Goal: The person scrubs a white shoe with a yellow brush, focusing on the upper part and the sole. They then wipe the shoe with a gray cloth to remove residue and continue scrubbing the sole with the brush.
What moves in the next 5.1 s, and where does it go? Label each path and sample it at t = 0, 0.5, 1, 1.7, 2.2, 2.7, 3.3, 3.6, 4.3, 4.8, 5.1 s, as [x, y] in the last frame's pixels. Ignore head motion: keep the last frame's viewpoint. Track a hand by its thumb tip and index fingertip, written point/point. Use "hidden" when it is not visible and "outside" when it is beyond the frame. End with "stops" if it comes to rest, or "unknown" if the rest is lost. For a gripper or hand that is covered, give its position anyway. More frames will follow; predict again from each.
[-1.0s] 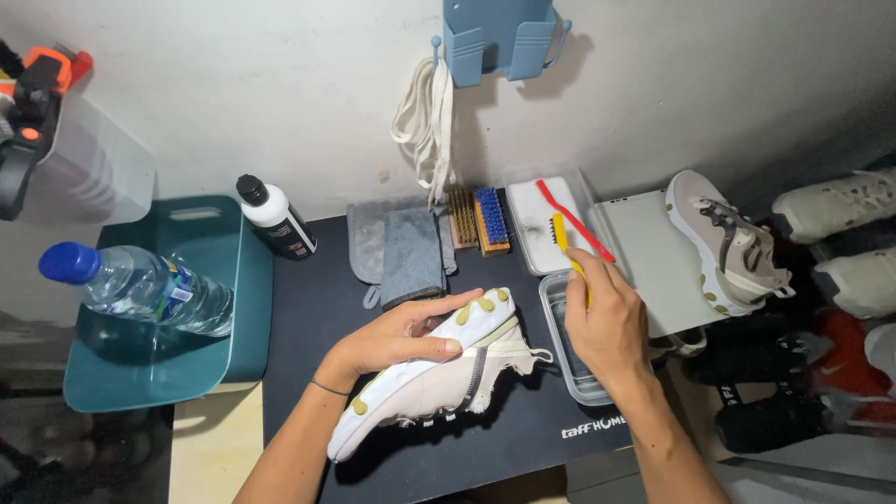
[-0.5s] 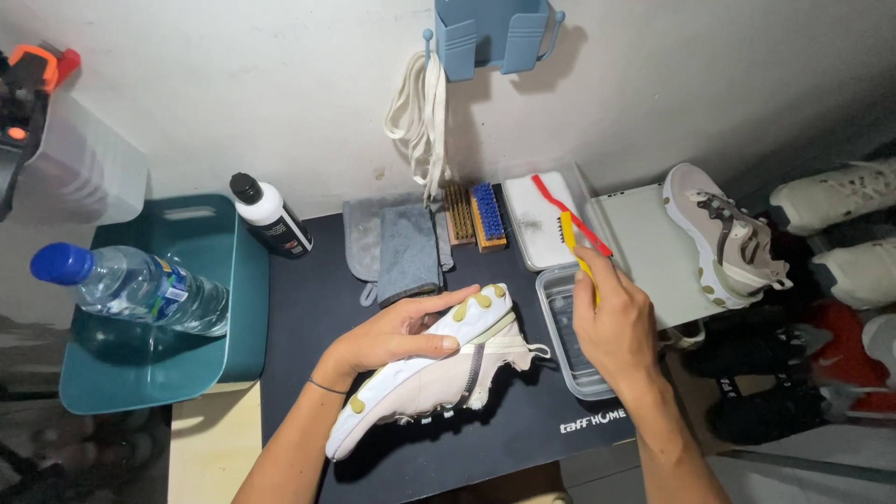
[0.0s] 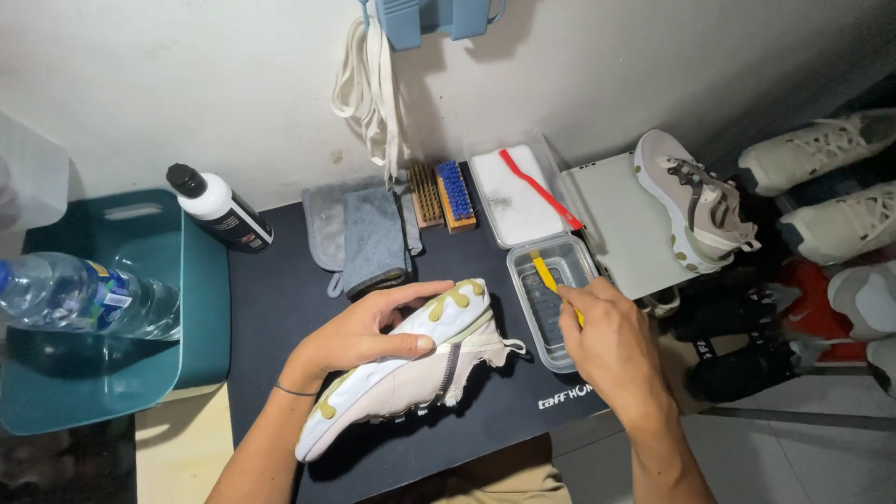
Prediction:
white and beige sneaker: [399, 370] [390, 373] [392, 376] [381, 380] [334, 401] [342, 396] [346, 396] stops
yellow brush: [560, 293] [559, 298] [548, 297] [561, 302] [521, 316] [477, 317] [468, 313] [448, 326] [479, 304] [472, 309] [447, 324]
left hand: [432, 353]/[446, 290] [428, 352]/[439, 287] [432, 354]/[440, 285] [412, 349]/[433, 292] [361, 379]/[388, 317] [349, 373]/[351, 349] [368, 380]/[342, 367] [360, 382]/[336, 376] [360, 378]/[339, 376] [360, 380]/[348, 361] [360, 382]/[347, 353]
right hand: [565, 312]/[553, 302] [567, 312]/[557, 303] [559, 314]/[549, 300] [565, 319]/[563, 297] [532, 322]/[526, 309] [433, 319]/[447, 323] [422, 329]/[432, 325] [403, 344]/[412, 340] [433, 312]/[441, 314] [429, 307]/[433, 314] [398, 331]/[406, 332]

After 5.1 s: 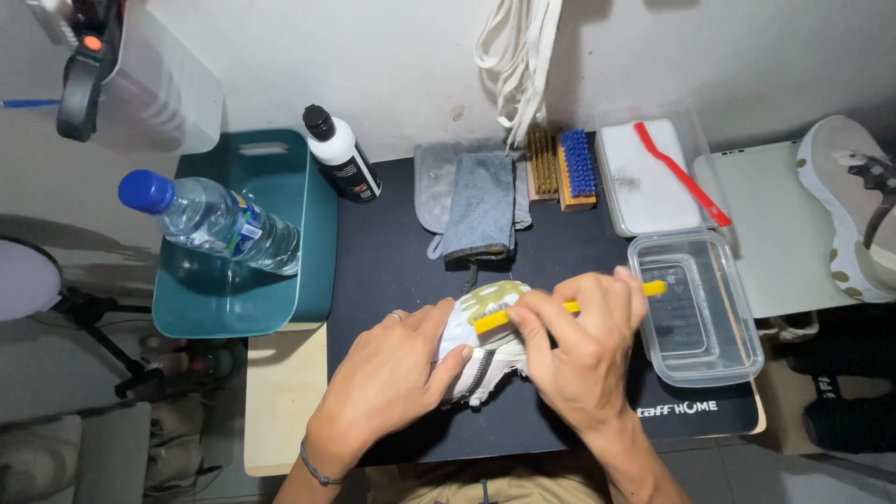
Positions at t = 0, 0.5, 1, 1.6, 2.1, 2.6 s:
white and beige sneaker: [448, 356] [447, 359] [443, 360] [440, 357] [431, 355] [416, 360]
yellow brush: [570, 307] [529, 273] [537, 268] [582, 320] [573, 336] [537, 333]
left hand: [464, 349]/[450, 317] [464, 351]/[449, 320] [460, 351]/[445, 323] [470, 360]/[446, 318] [467, 384]/[432, 329] [469, 379]/[423, 339]
right hand: [514, 305]/[522, 307] [485, 298]/[504, 295] [490, 287]/[509, 288] [522, 307]/[532, 313] [521, 317]/[532, 320] [499, 326]/[500, 324]

